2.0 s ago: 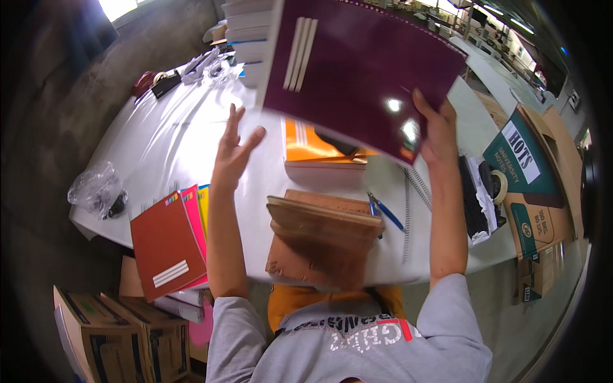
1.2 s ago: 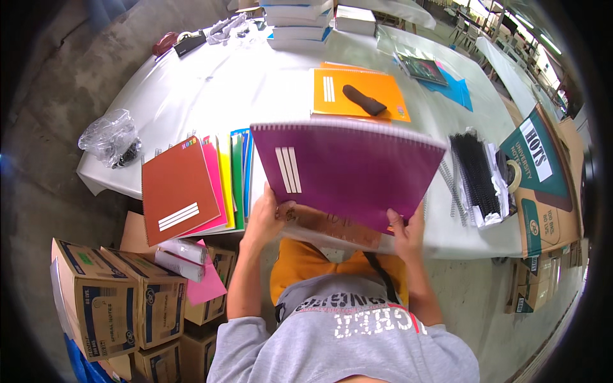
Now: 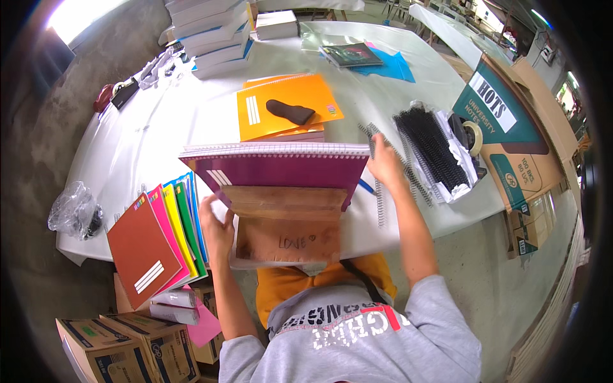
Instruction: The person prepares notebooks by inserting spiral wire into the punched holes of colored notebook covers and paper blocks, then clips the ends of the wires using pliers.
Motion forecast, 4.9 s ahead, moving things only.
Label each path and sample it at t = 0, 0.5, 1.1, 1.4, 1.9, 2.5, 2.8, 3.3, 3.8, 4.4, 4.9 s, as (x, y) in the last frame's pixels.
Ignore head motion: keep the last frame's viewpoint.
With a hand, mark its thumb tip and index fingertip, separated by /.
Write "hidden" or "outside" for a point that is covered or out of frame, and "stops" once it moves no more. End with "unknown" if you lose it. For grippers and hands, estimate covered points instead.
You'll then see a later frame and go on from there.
purple notebook: (280, 170) (274, 167) (271, 168) (272, 168) (269, 171) (267, 172) (266, 174) (264, 174) (258, 177) (258, 178) (263, 175)
dark rubber pad: (290, 112) (290, 112) (290, 112) (290, 112) (290, 112) (290, 112) (290, 112) (290, 112) (290, 112) (406, 175) (393, 153)
black spiral wire: (393, 163) (402, 158) (401, 158) (402, 171) (393, 165) (386, 175) (388, 181) (386, 175) (399, 182) (404, 198) (398, 178)
left hand: (227, 210)/(215, 197) (362, 167)/(336, 136) (368, 173)/(331, 154) (370, 177)/(336, 157) (363, 172)/(341, 149) (355, 188)/(342, 173) (355, 189)/(341, 175) (362, 180)/(333, 170) (360, 193)/(329, 185) (360, 189)/(329, 182) (361, 184)/(329, 173)
right hand: (372, 155)/(378, 141) (393, 133)/(391, 126) (388, 140)/(373, 133) (384, 161)/(369, 160) (366, 171)/(367, 155) (383, 177)/(369, 167) (379, 171)/(366, 180) (386, 174)/(375, 161) (305, 104)/(299, 85) (402, 158)/(399, 172) (373, 157)/(369, 152)

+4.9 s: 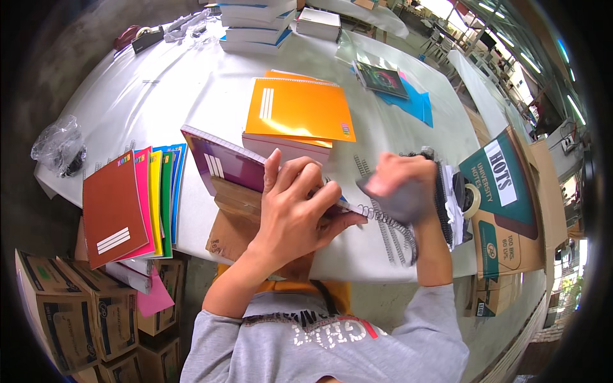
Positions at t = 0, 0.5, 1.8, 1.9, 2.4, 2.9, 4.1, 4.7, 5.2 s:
purple notebook: (259, 177) (263, 173) (280, 180) (281, 187) (276, 182) (279, 181) (274, 180) (276, 187) (270, 185)
dark rubber pad: (397, 199) (417, 211) (352, 160) (400, 175) (378, 178) (326, 145) (260, 124) (227, 140) (216, 125)
black spiral wire: (395, 225) (412, 236) (393, 201) (389, 214) (371, 202) (350, 179) (309, 173) (294, 179) (289, 178)
left hand: (355, 218)/(328, 198) (361, 212)/(339, 163) (322, 190)/(284, 156) (323, 200)/(286, 164) (325, 194)/(279, 131) (274, 167)/(229, 137) (256, 171)/(200, 134) (248, 168)/(198, 134) (243, 177)/(193, 140)
right hand: (378, 197)/(375, 191) (383, 190)/(385, 190) (349, 158)/(341, 160) (351, 165)/(343, 164) (334, 158)/(331, 158) (314, 154)/(306, 149) (267, 127)/(264, 122) (236, 144)/(225, 138) (228, 129)/(221, 125)

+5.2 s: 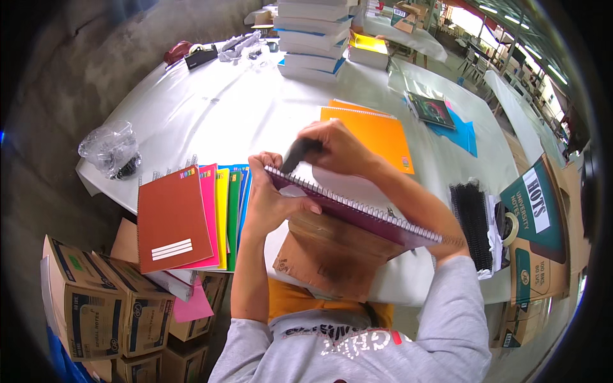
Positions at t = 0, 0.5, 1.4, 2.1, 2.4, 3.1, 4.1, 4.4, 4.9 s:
purple notebook: (347, 213) (333, 191) (320, 209) (321, 208) (321, 209) (320, 212) (172, 220) stops
orange notebook: (374, 137) (374, 137) (374, 137) (374, 137) (374, 137) (374, 137) (374, 137) (368, 138) (403, 85)
dark rubber pad: (300, 153) (359, 143) stops
blue-handled pliers: (408, 250) (408, 250) (446, 265) (385, 308) (377, 313) (369, 311) (401, 260) stops
black spiral wire: (362, 208) (344, 163) (374, 226) (374, 224) (373, 226) (373, 229) (170, 171) stops
left hand: (323, 204)/(273, 164) (224, 144)/(232, 146) (346, 281)/(361, 271) (345, 282)/(362, 272) (344, 281)/(362, 273) (344, 275)/(350, 275) (311, 161)/(295, 140) (338, 143)/(322, 137) (331, 156)/(311, 129)
right hand: (307, 158)/(301, 154) (399, 209)/(407, 177) (427, 277)/(445, 239) (376, 315)/(378, 288) (366, 330)/(365, 296) (367, 336)/(359, 296) (429, 144)/(428, 143) (398, 140)/(394, 142) (426, 104)/(433, 106)

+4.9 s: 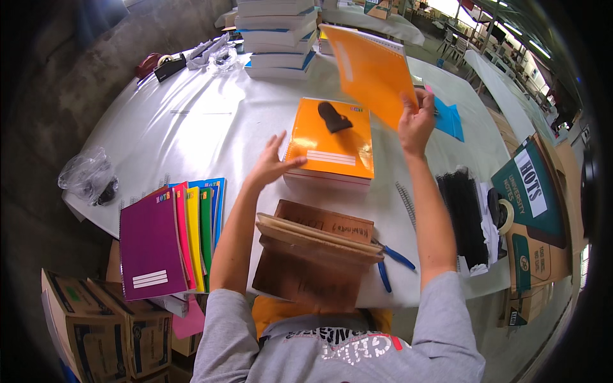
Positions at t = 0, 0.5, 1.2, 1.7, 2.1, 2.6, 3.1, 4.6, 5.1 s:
orange notebook: (374, 75) (314, 243) (308, 162) (308, 201) (318, 210) (301, 213) (298, 212) (298, 213) (298, 226)
black spiral wire: (406, 203) (406, 203) (406, 203) (406, 203) (405, 197) (401, 219) (424, 229) (428, 245) (424, 274)
left hand: (303, 160)/(281, 133) (245, 241)/(224, 201) (252, 209)/(236, 189) (256, 230)/(247, 215) (252, 229)/(221, 214) (397, 235)/(377, 219) (393, 240)/(377, 230) (391, 245)/(362, 231) (381, 272)/(353, 258)
right hand: (401, 93)/(410, 95) (396, 254)/(414, 217) (383, 203)/(398, 181) (362, 239)/(367, 216) (407, 208)/(412, 189) (401, 215)/(404, 194) (428, 235)/(421, 219) (426, 243)/(414, 238) (338, 137)/(347, 116)

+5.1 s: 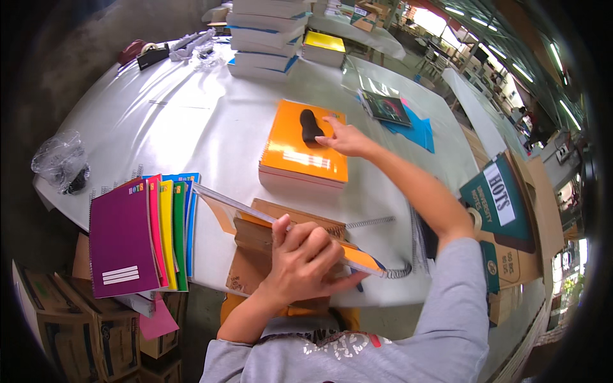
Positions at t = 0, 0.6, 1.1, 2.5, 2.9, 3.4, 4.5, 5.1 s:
orange notebook: (273, 225) (264, 222) (264, 220) (283, 221) (284, 217) (293, 222) (314, 221) (303, 218)
dark rubber pad: (311, 127) (422, 246) (420, 269) (348, 213) (351, 209) (329, 180) (289, 174) (281, 169)
black spiral wire: (400, 272) (410, 269) (379, 258) (404, 266) (394, 239) (388, 241) (351, 226) (317, 222)
left hand: (358, 271)/(332, 256) (366, 257)/(333, 243) (358, 253)/(329, 237) (324, 226)/(270, 210) (314, 217)/(273, 200) (297, 219)/(253, 205) (282, 204)/(237, 172) (273, 208)/(214, 175)
right hand: (316, 140)/(325, 121) (402, 250)/(398, 248) (395, 240)/(397, 246) (345, 221)/(342, 215) (350, 208)/(343, 207) (327, 197)/(319, 194) (296, 176)/(285, 174) (258, 174)/(246, 167)

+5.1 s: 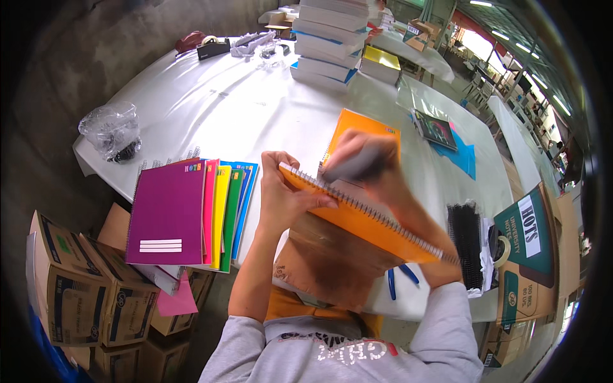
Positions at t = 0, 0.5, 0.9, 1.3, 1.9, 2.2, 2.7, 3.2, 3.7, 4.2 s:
orange notebook: (356, 218) (362, 218) (321, 125) (332, 218) (334, 222) (337, 223) (291, 188) (167, 214) (175, 210) (185, 212)
dark rubber pad: (356, 165) (339, 127) (355, 143) (369, 158) stops
blue-handled pliers: (397, 277) (397, 277) (397, 277) (401, 272) (402, 316) (395, 322) (422, 290) (422, 295) stops
black spiral wire: (378, 217) (377, 212) (308, 60) (382, 232) (382, 237) (385, 237) (274, 176) (130, 213) (139, 203) (146, 203)
black spiral wire: (413, 235) (413, 235) (413, 235) (413, 235) (413, 235) (413, 235) (413, 235) (403, 234) (447, 251) hidden
wooden stand: (328, 260) (328, 260) (328, 260) (328, 260) (328, 260) (328, 260) (328, 260) (328, 260) (328, 260) (345, 252)
left hand: (336, 202)/(286, 163) (297, 166)/(290, 171) (148, 131)/(147, 118) (355, 271)/(364, 262) (335, 276)/(358, 256) (335, 277)/(352, 265) (211, 247)/(163, 232) (124, 243)/(113, 241) (146, 223)/(138, 227) (153, 219)/(157, 214)
right hand: (330, 167)/(322, 159) (359, 135)/(349, 124) (390, 241)/(398, 214) (391, 283)/(402, 262) (370, 307)/(381, 285) (361, 312)/(369, 288) (397, 287)/(411, 265) (404, 239)/(399, 222) (454, 246)/(444, 242) (383, 242)/(393, 220)

